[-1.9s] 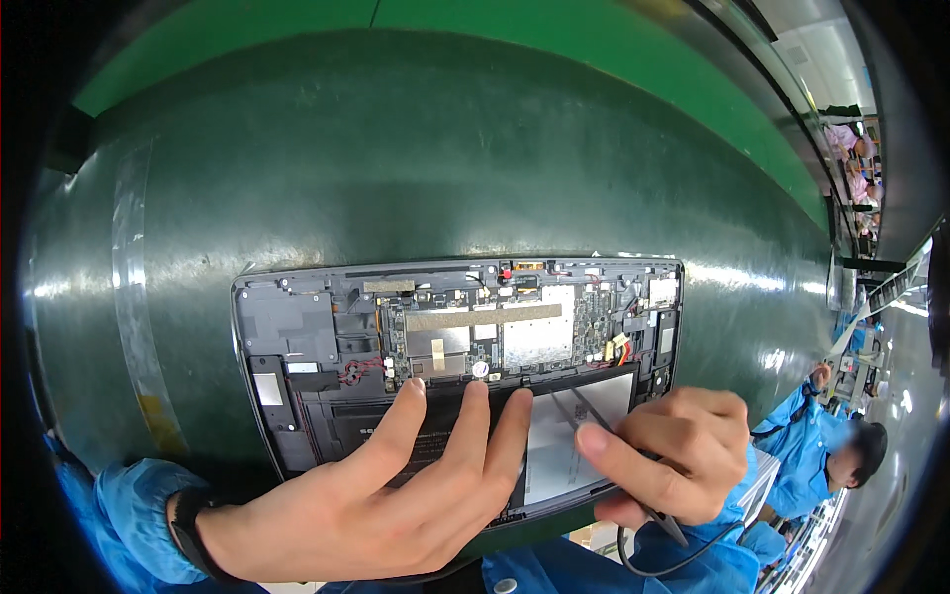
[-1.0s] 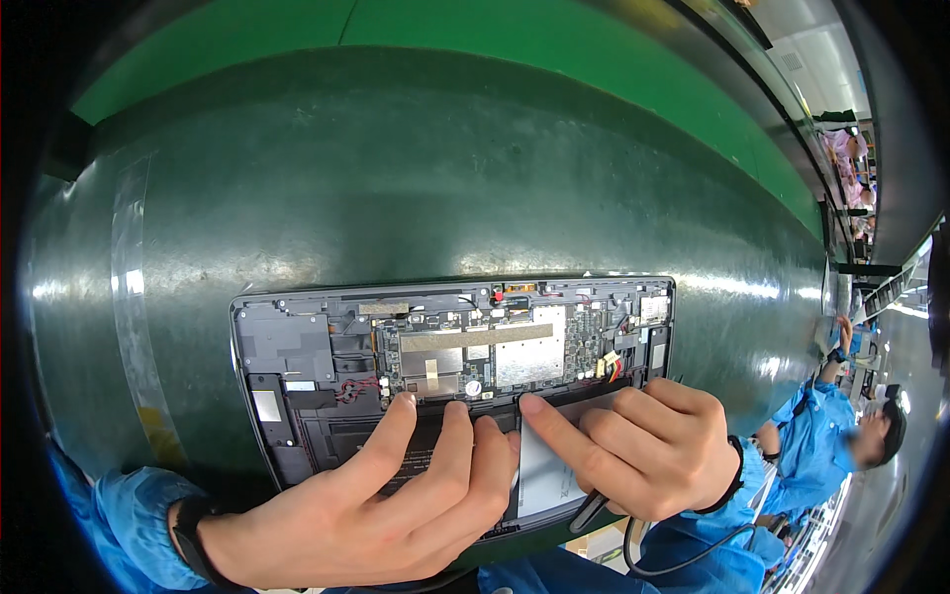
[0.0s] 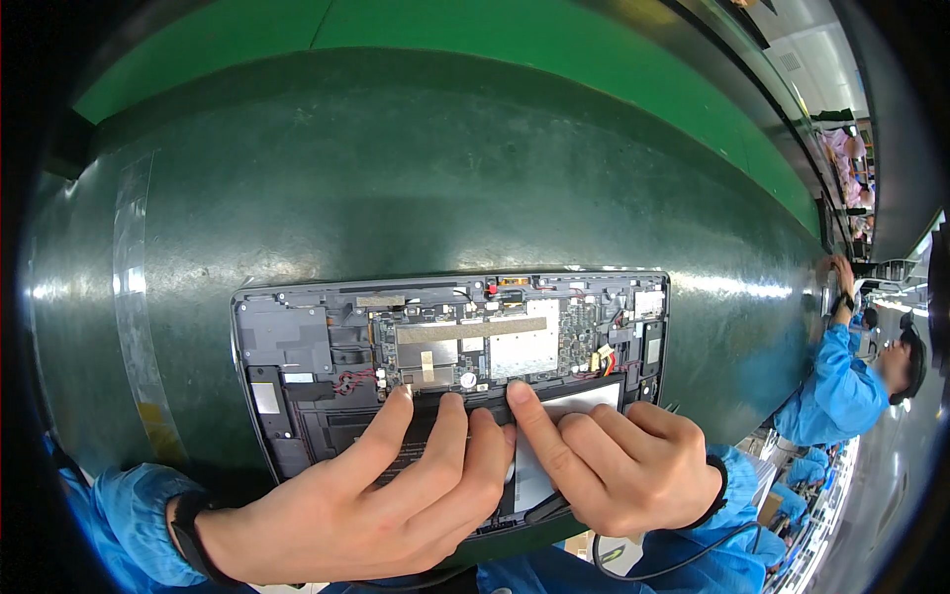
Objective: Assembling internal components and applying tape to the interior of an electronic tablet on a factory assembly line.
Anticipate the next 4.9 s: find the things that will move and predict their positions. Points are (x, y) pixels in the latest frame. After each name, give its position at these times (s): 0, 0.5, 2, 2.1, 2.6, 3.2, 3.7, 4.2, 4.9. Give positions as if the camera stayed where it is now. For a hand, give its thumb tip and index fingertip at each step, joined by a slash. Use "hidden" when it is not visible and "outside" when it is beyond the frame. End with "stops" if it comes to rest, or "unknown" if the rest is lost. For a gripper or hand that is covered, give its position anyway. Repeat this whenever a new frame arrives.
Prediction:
black tweezers: (561, 502) (555, 506) (531, 513) (537, 508) (558, 504) outside outside (156, 437) (153, 456)
left hand: (453, 502)/(478, 441) (455, 504)/(485, 441) (451, 512)/(474, 451) (454, 508)/(481, 448) (453, 508)/(488, 443) outside outside (203, 516)/(127, 475) (176, 496)/(146, 474)
right hand: (584, 449)/(531, 390) (586, 450)/(541, 391) (572, 457)/(532, 394) (576, 454)/(538, 387) (594, 458)/(553, 377) outside outside (143, 439)/(139, 404) (154, 461)/(146, 433)

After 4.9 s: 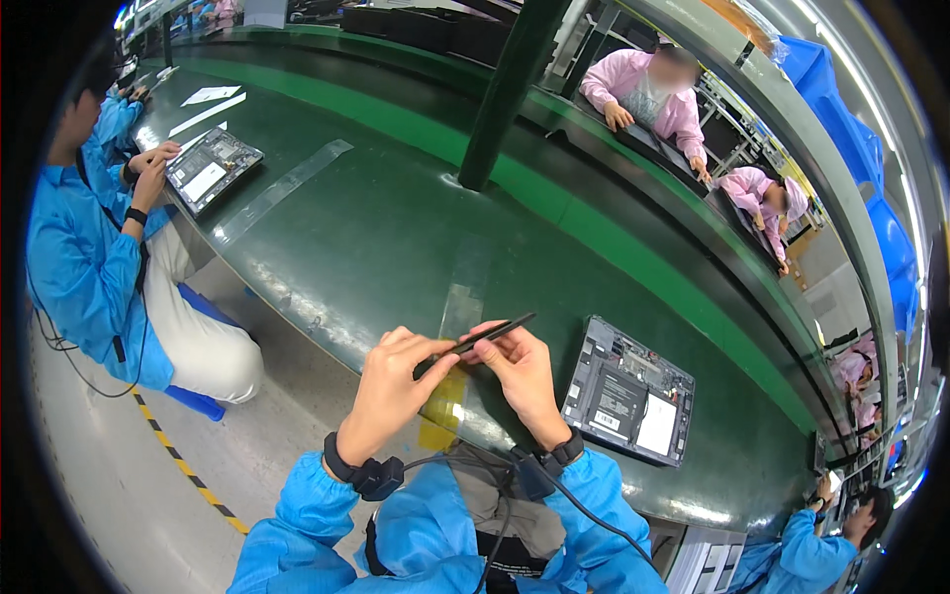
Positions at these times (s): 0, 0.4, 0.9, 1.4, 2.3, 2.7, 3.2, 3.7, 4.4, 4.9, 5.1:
black tweezers: (484, 336) (506, 326) (508, 326) (508, 324) (507, 324) (511, 329) (703, 441) (678, 442) (673, 441) (667, 441) (665, 441)
small yellow tape piece: hidden hidden hidden hidden hidden (467, 347) (671, 423) (656, 414) (651, 409) stops
right hand: (483, 337)/(478, 326) (492, 329)/(493, 322) (493, 330)/(495, 322) (492, 329)/(493, 322) (492, 325)/(493, 321) (498, 328)/(498, 323) (703, 434)/(697, 428) (678, 433)/(673, 429) (675, 432)/(670, 429) (666, 430)/(664, 427) (663, 429)/(661, 427)

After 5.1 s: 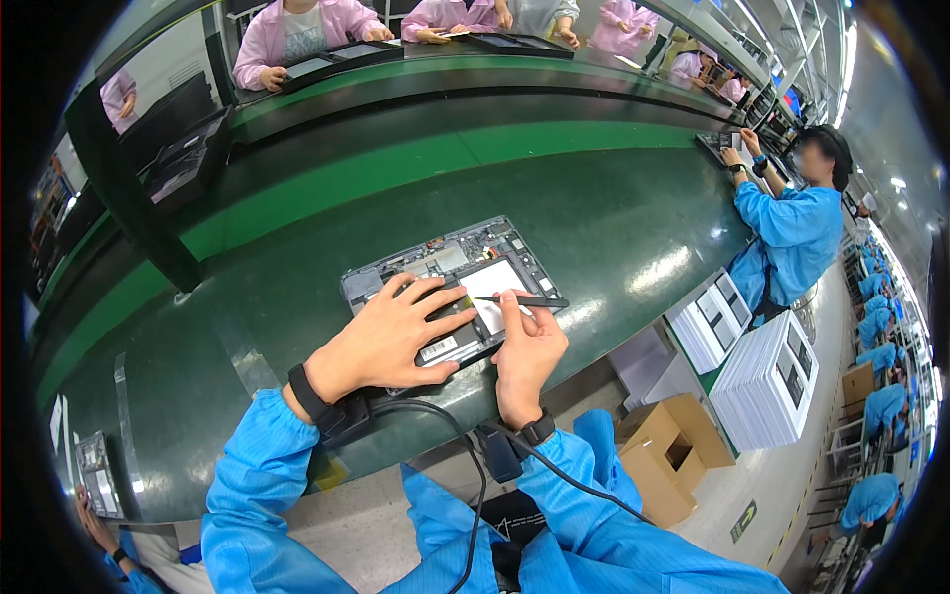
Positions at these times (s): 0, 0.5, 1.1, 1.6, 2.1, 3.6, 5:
black tweezers: (524, 301) (522, 302) (549, 292) (593, 293) (542, 397) (273, 370) (272, 368)
left hand: (451, 364)/(474, 310) (449, 365)/(473, 310) (456, 363)/(472, 304) (472, 363)/(492, 306) (529, 437)/(514, 406) (316, 466)/(276, 429) unknown
right hand: (509, 295)/(509, 293) (508, 299)/(508, 296) (536, 287)/(537, 282) (587, 287)/(582, 283) (530, 416)/(526, 396) (267, 381)/(267, 375) (266, 381)/(265, 374)

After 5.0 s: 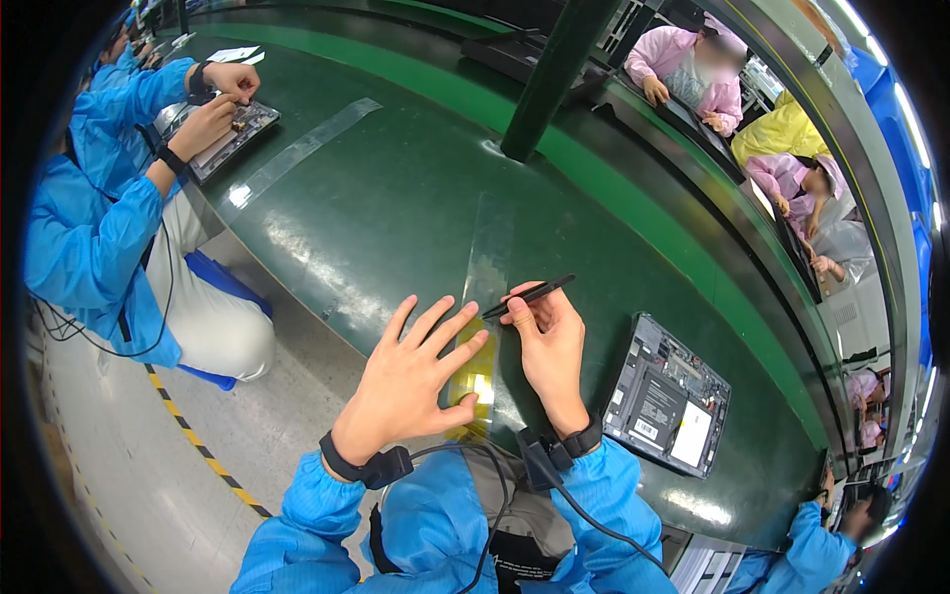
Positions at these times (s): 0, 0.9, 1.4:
black tweezers: (528, 297) (543, 296) (783, 411)
small yellow tape piece: hidden (491, 312) (752, 413)
right hand: (512, 298)/(515, 292) (534, 293)/(534, 291) (790, 407)/(784, 402)

